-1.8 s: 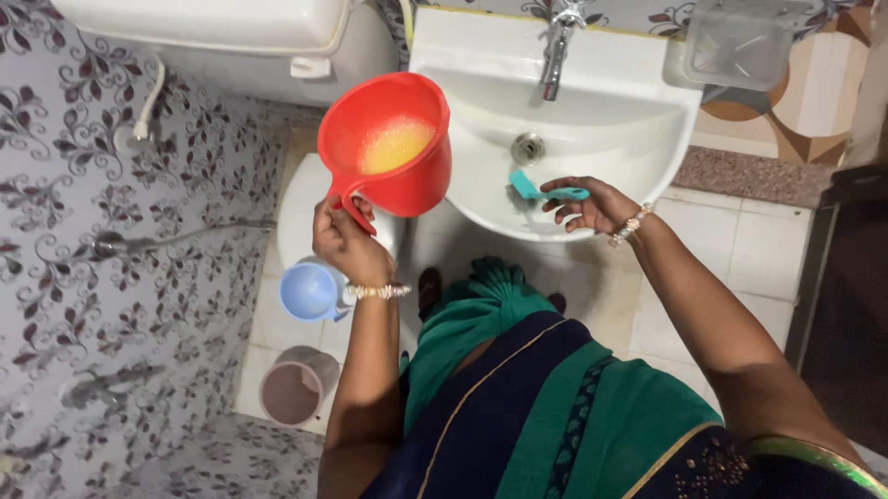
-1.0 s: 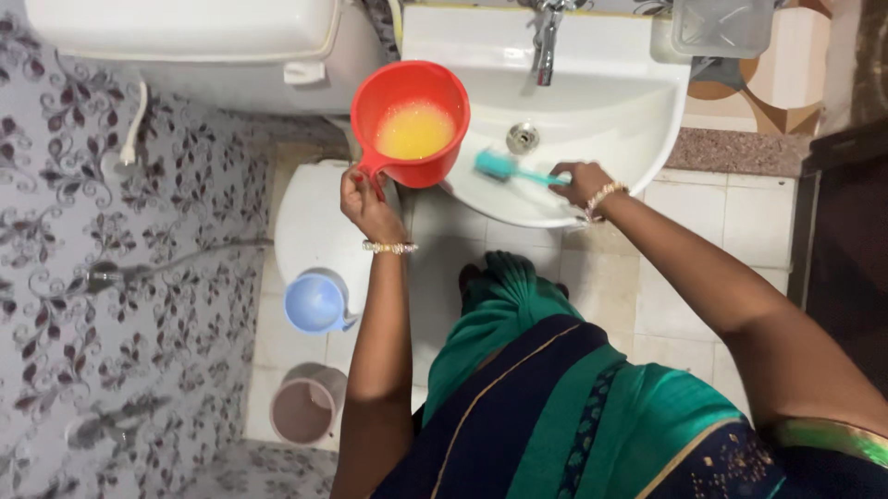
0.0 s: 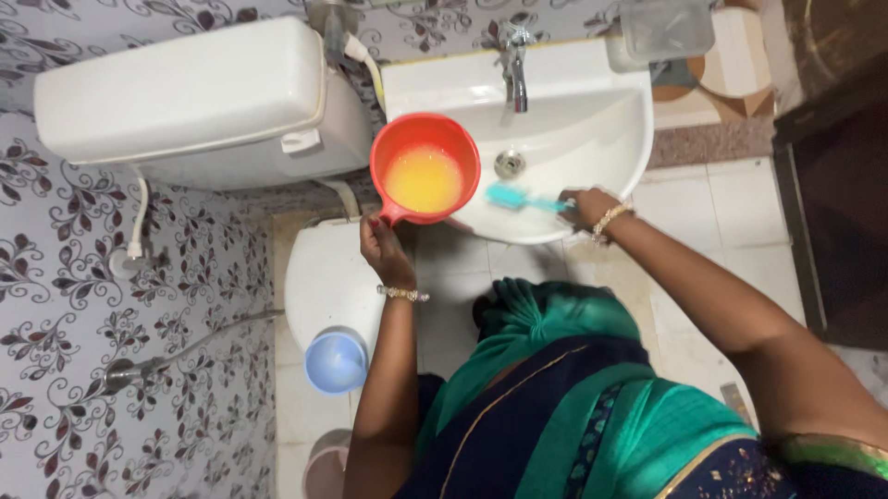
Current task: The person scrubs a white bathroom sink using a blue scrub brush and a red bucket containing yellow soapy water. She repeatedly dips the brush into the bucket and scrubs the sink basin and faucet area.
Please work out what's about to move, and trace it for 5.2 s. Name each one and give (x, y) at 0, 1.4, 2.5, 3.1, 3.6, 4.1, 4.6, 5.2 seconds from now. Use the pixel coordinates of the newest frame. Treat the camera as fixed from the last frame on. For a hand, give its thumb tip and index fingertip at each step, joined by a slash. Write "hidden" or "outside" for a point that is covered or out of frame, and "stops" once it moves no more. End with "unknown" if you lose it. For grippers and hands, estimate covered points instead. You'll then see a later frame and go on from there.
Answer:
turquoise scrub brush: (531, 202) (513, 191) (497, 158) (526, 148) (575, 166) (577, 201) (633, 142) (518, 207)
left hand: (370, 219)/(388, 219) (408, 215)/(404, 216) (415, 219)/(405, 223) (411, 224)/(403, 225) (403, 228)/(393, 227) (407, 227)/(396, 229) (405, 231)/(395, 232) (396, 237)/(387, 235)
right hand: (555, 214)/(555, 203) (552, 195)/(552, 186) (527, 173)/(525, 165) (554, 154)/(557, 154) (603, 170)/(604, 165) (625, 186)/(628, 183) (655, 180)/(658, 180) (559, 214)/(561, 206)

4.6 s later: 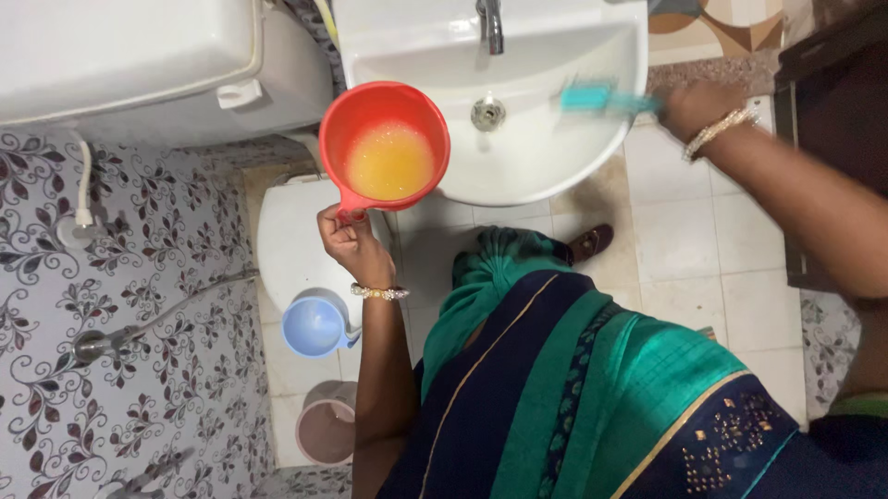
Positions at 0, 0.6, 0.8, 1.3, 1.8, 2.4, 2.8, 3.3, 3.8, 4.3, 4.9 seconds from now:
red plastic mug with handle: (384, 146) (371, 152) (369, 153) (362, 153) (356, 151) (343, 148) (334, 149) (323, 149) (330, 146) (339, 147) (354, 152)
turquoise scrub brush: (615, 101) (491, 176) (567, 119) (523, 165) (546, 172) (531, 174) (436, 144) (419, 116) (428, 115) (493, 124) (419, 70)
left hand: (356, 214)/(349, 213) (345, 221)/(339, 218) (343, 225)/(335, 223) (336, 224)/(331, 223) (332, 229)/(327, 225) (320, 228)/(319, 225) (314, 231)/(315, 229) (309, 226)/(306, 230) (312, 224)/(312, 225) (315, 221)/(317, 222) (329, 219)/(332, 217)
right hand: (637, 144)/(641, 144) (534, 184)/(537, 173) (592, 130)/(597, 125) (558, 161)/(563, 151) (594, 168)/(602, 164) (578, 167)/(580, 168) (482, 154)/(484, 150) (451, 127)/(455, 121) (466, 135)/(467, 124) (534, 140)/(528, 123) (462, 92)/(458, 69)

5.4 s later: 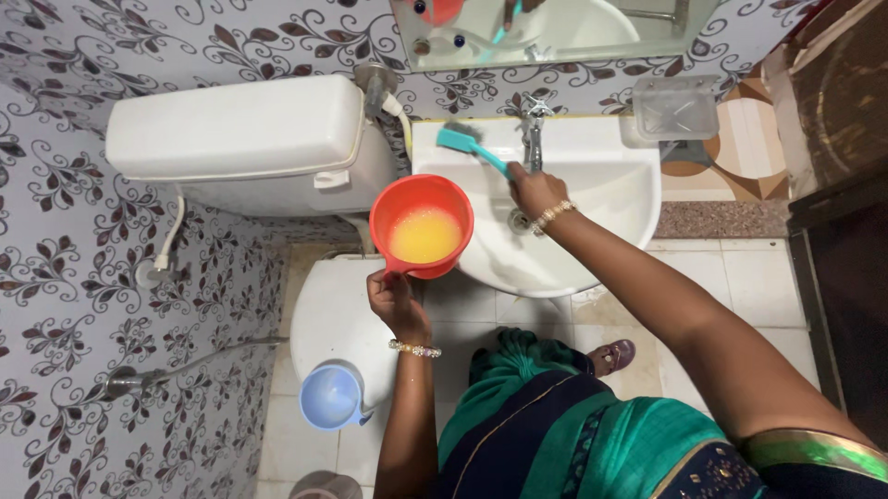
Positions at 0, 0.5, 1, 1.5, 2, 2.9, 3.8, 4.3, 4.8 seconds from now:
turquoise scrub brush: (481, 151) (478, 143) (476, 145) (467, 147) (480, 153) (607, 169) (587, 162) (587, 156) (597, 154)
right hand: (514, 186)/(514, 174) (508, 175)/(510, 168) (509, 178)/(512, 169) (501, 172)/(502, 166) (517, 186)/(518, 176) (625, 213)/(632, 195) (608, 207)/(614, 187) (610, 202)/(614, 184) (620, 196)/(624, 176)

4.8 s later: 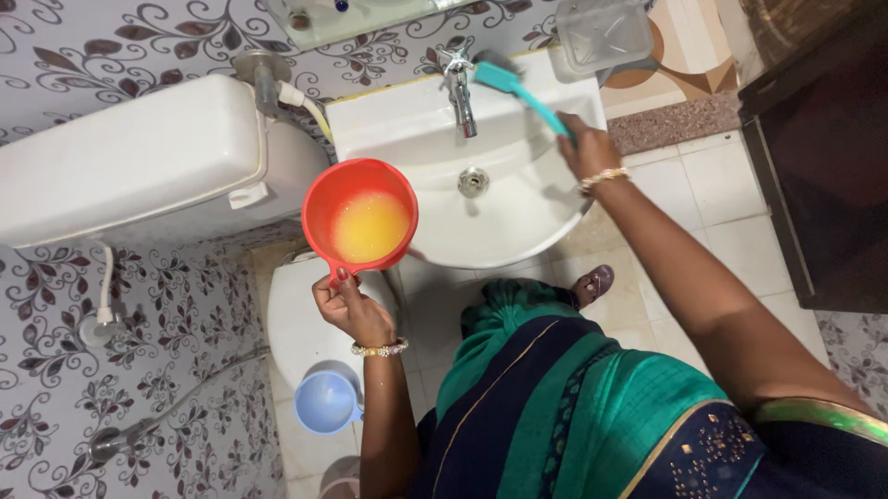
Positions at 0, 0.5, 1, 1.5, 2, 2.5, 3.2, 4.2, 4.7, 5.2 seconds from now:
red plastic mug with handle: (359, 215) (358, 215) (359, 215) (357, 214) (360, 216) (359, 214) (361, 213) (361, 219) (337, 246) (314, 263)
turquoise scrub brush: (530, 98) (594, 93) (589, 123) (516, 122) (548, 85) (556, 79) (544, 106) (525, 174) (456, 124) (460, 119)
left hand: (340, 272)/(340, 281) (339, 272)/(339, 282) (339, 269)/(339, 278) (338, 272)/(341, 280) (338, 275)/(341, 283) (337, 271)/(338, 281) (341, 270)/(342, 280) (341, 278)/(341, 285) (325, 312)/(322, 317) (306, 327)/(305, 333)
right hand: (564, 140)/(564, 116) (608, 143)/(616, 121) (602, 159)/(608, 133) (555, 153)/(553, 144) (580, 125)/(586, 107) (590, 121)/(591, 99) (578, 148)/(577, 123) (562, 208)/(557, 184) (460, 178)/(472, 146) (478, 169)/(481, 134)

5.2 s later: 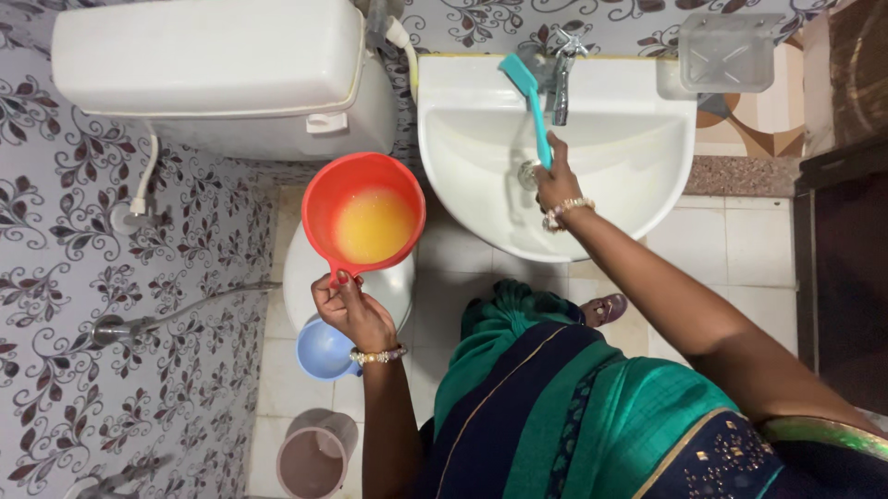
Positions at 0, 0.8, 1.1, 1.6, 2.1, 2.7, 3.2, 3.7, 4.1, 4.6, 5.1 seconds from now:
red plastic mug with handle: (364, 212) (363, 211) (362, 208) (356, 208) (369, 209) (368, 210) (393, 192) (397, 188) (393, 197) (379, 195) (396, 183)
turquoise scrub brush: (536, 109) (466, 132) (463, 82) (478, 131) (503, 140) (533, 134) (553, 137) (604, 153) (603, 152) (471, 177) (477, 163)
left hand: (341, 272)/(338, 278) (341, 270)/(338, 277) (342, 270)/(338, 276) (337, 273)/(336, 278) (343, 273)/(341, 277) (343, 276)/(342, 280) (362, 254)/(359, 260) (363, 249)/(363, 257) (357, 258)/(357, 263) (348, 257)/(347, 264) (361, 246)/(361, 253)
right hand: (538, 164)/(551, 131) (504, 169)/(496, 136) (497, 123)/(488, 91) (514, 180)/(510, 146) (518, 191)/(521, 165) (579, 166)/(566, 142) (602, 160)/(590, 142) (629, 162)/(626, 155) (629, 158)/(630, 149) (504, 202)/(505, 197) (500, 189)/(503, 183)

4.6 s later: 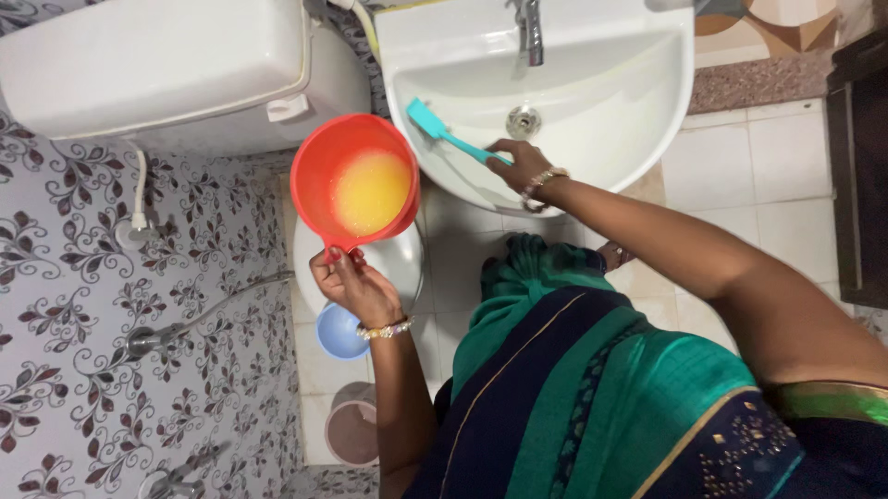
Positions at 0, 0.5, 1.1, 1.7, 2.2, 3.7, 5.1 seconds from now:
red plastic mug with handle: (355, 179) (370, 164) (372, 176) (421, 157) (412, 184) (417, 155) (395, 158)
turquoise scrub brush: (457, 141) (460, 126) (462, 106) (487, 160) (491, 136) (561, 181) (535, 151)
left hand: (333, 248)/(335, 254) (343, 235)/(346, 241) (344, 246)/(345, 249) (391, 219)/(389, 225) (388, 239)/(389, 251) (386, 208)/(380, 218) (362, 210)/(358, 220)
right hand: (494, 164)/(495, 158) (487, 150)/(491, 144) (494, 134)/(494, 126) (517, 170)/(516, 161) (504, 160)/(503, 148) (608, 186)/(608, 175) (557, 158)/(568, 157)

